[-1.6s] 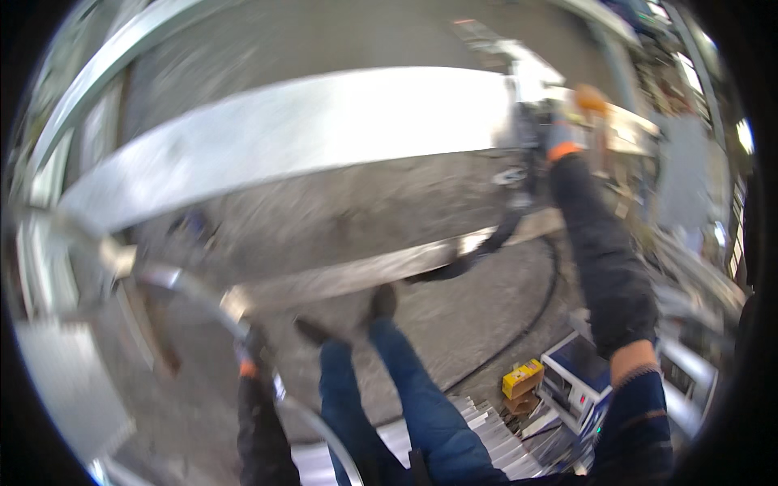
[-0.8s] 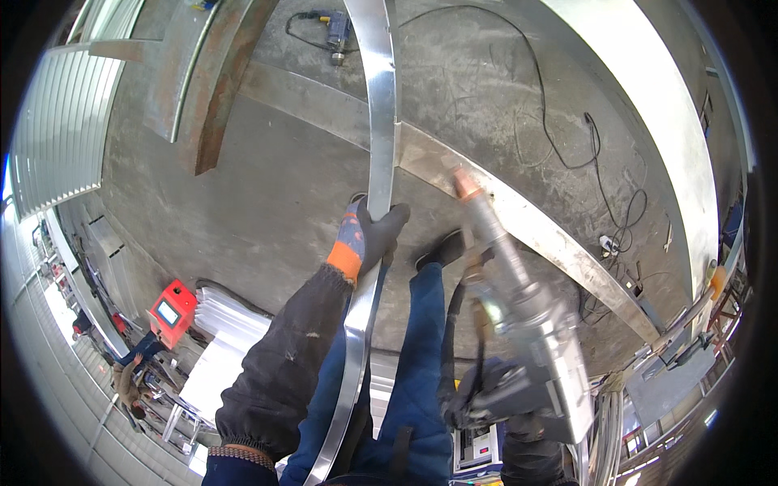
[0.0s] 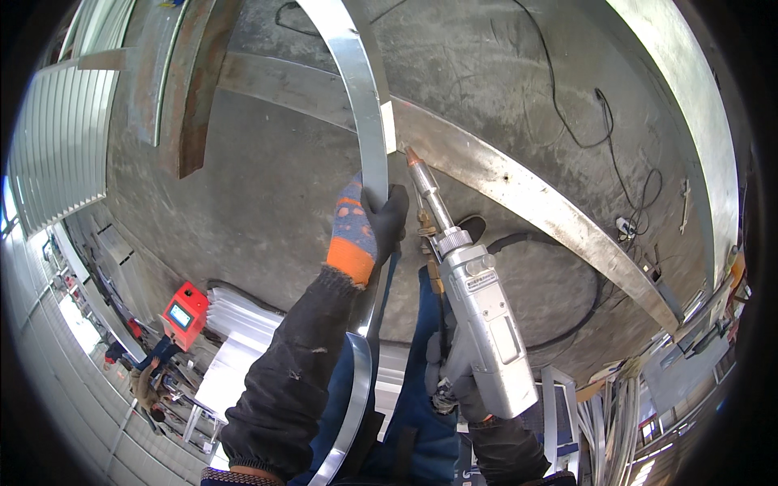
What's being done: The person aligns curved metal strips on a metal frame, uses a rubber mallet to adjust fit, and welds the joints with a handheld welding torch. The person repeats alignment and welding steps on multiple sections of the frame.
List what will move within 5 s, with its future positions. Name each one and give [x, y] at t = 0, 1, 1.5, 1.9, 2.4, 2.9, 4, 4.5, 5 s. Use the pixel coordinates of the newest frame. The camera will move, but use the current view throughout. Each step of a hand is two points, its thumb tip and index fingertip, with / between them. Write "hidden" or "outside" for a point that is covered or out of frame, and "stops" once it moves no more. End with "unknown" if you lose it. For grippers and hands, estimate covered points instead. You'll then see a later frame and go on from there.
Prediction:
silver handheld welding torch: [477, 298] [469, 291] [465, 296] [496, 314] [513, 307] [490, 283] [489, 283] [491, 285] [488, 291]
long curved metal strip: [374, 182] [382, 179] [385, 180] [384, 175] [381, 161] [390, 161] [391, 161] stops
left hand: [406, 190]/[396, 185] [400, 193]/[382, 177] [400, 187]/[389, 181] [401, 194]/[388, 185] [406, 178]/[399, 186] [404, 169]/[399, 174] [403, 174]/[398, 178] stops
right hand: [459, 356]/[439, 338] [447, 340]/[426, 327] [469, 342]/[433, 322] [478, 366]/[443, 355] [483, 383]/[464, 354] [473, 365]/[449, 339] [471, 375]/[454, 331] [466, 372]/[455, 340] [464, 368]/[447, 354]

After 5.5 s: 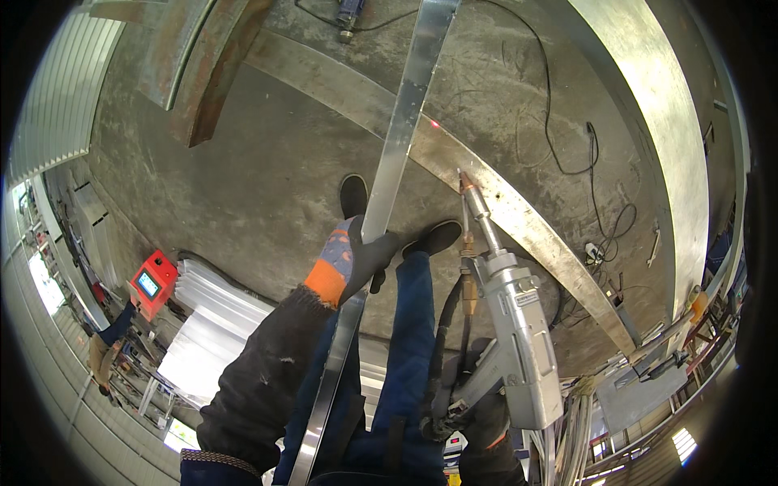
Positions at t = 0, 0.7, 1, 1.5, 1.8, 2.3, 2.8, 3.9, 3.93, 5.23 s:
silver handheld welding torch: [515, 318] [484, 300] [482, 296] [480, 297] [480, 296] [508, 322] [506, 351] [482, 350] [481, 350] [560, 374]
long curved metal strip: [389, 180] [396, 176] [395, 176] [397, 176] [398, 177] [393, 181] [387, 194] [394, 195] [394, 195] [390, 180]
left hand: [403, 233]/[392, 240] [406, 204]/[405, 212] [404, 204]/[400, 210] [401, 205]/[391, 202] [402, 206]/[396, 205] [400, 234]/[388, 214] [388, 245]/[375, 237] [390, 253]/[375, 244] [390, 253]/[375, 246] [385, 265]/[375, 257]
right hand: [487, 388]/[470, 347] [461, 373]/[441, 342] [452, 379]/[438, 344] [458, 390]/[424, 356] [445, 390]/[437, 352] [479, 401]/[442, 385] [503, 423]/[456, 408] [462, 435]/[432, 407] [456, 436]/[432, 406] [525, 422]/[499, 406]

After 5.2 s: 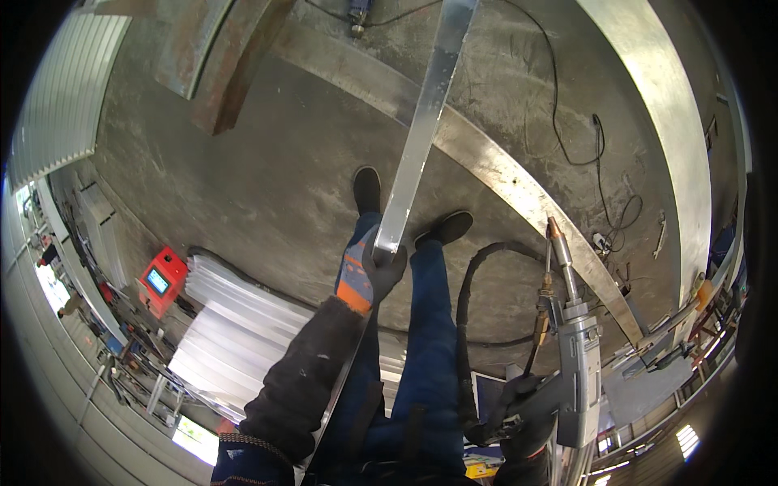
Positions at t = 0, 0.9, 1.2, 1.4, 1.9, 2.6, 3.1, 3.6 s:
silver handheld welding torch: [576, 352] [599, 397] [640, 349] [700, 291] [697, 198] [729, 255] stops
left hand: [406, 249]/[397, 242] outside unknown
right hand: [545, 399]/[520, 385] [567, 434]/[563, 430] [608, 373]/[607, 366] [673, 305]/[670, 299] [682, 206]/[674, 205] unknown

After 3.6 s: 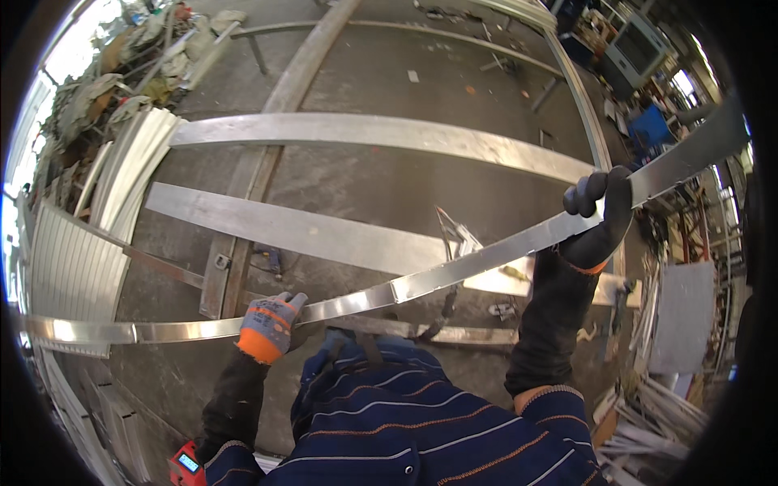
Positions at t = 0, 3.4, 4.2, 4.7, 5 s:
long curved metal strip: [353, 304] [348, 277] [347, 253] [356, 233] [355, 230]
left hand: [308, 327]/[299, 306] [337, 309]/[337, 315] [348, 312]/[347, 321] [347, 289]/[345, 299] [347, 285]/[346, 293]

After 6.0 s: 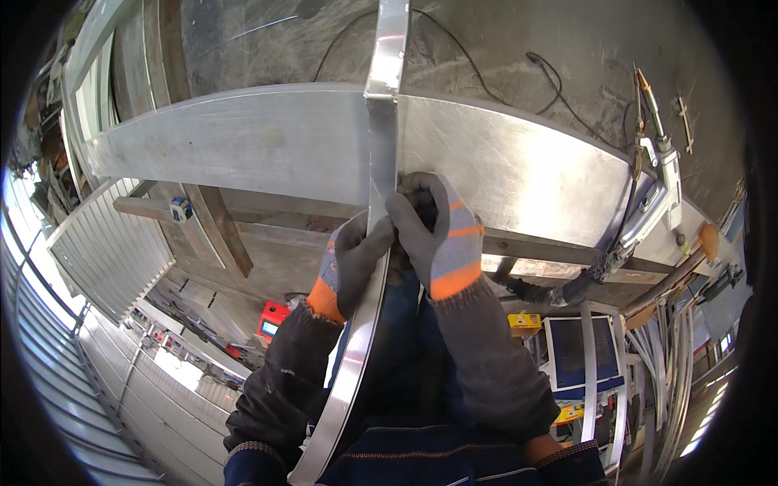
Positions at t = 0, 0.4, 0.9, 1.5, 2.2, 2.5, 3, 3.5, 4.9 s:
silver handheld welding torch: [666, 170] [666, 170] [666, 170] [666, 170] [542, 293] [506, 377] [495, 311] [479, 286] [462, 292]
long curved metal strip: [383, 158] [378, 164] [378, 174] [374, 116] outside outside [380, 138] [384, 143] [389, 147]
left hand: [389, 222]/[400, 233] [387, 213]/[397, 227] [390, 210]/[397, 228] [386, 208]/[383, 212] [402, 174]/[403, 198] [402, 186]/[401, 202] [407, 201]/[406, 229] [409, 202]/[407, 224] [411, 217]/[411, 210]
right hand: [397, 202]/[405, 192] [394, 192]/[399, 189] [485, 244]/[481, 229] [620, 225]/[630, 216] [515, 217]/[518, 194] [449, 296]/[434, 267] [479, 340]/[451, 317] [484, 312]/[439, 302] [450, 350]/[443, 320]

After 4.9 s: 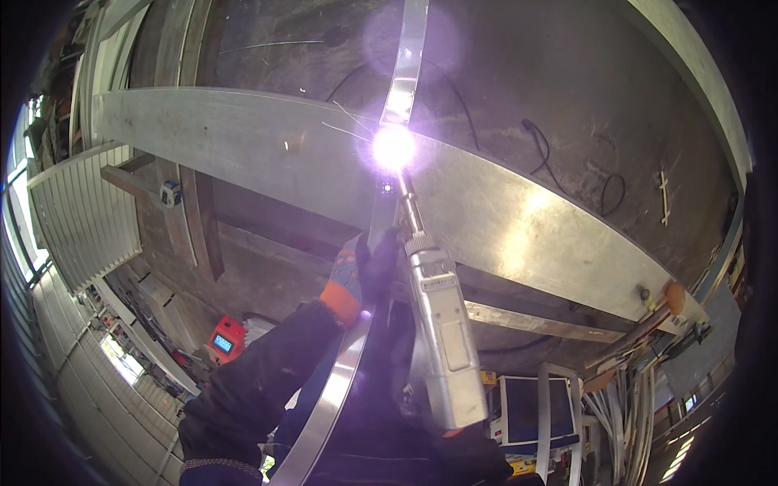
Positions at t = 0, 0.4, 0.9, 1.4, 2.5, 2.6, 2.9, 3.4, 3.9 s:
silver handheld welding torch: [440, 313] [464, 328] [451, 331] [436, 333] [508, 353] [510, 354] [508, 352] [491, 340] [464, 333]
long curved metal strip: [388, 180] [387, 188] [387, 188] [390, 190] [386, 198] [386, 198] [392, 206] stops
left hand: [395, 248]/[395, 242] [400, 230]/[396, 255] [401, 231]/[396, 251] [403, 241]/[396, 246] [396, 300]/[398, 299] [397, 296]/[399, 296] [398, 302]/[397, 303] [400, 265]/[389, 275] [394, 262]/[390, 270]
right hand: [417, 375]/[412, 348] [449, 381]/[414, 363] [455, 372]/[413, 357] [445, 380]/[417, 358] [477, 406]/[453, 360] [480, 410]/[456, 362] [481, 417]/[460, 366] [473, 412]/[448, 363] [457, 385]/[426, 370]

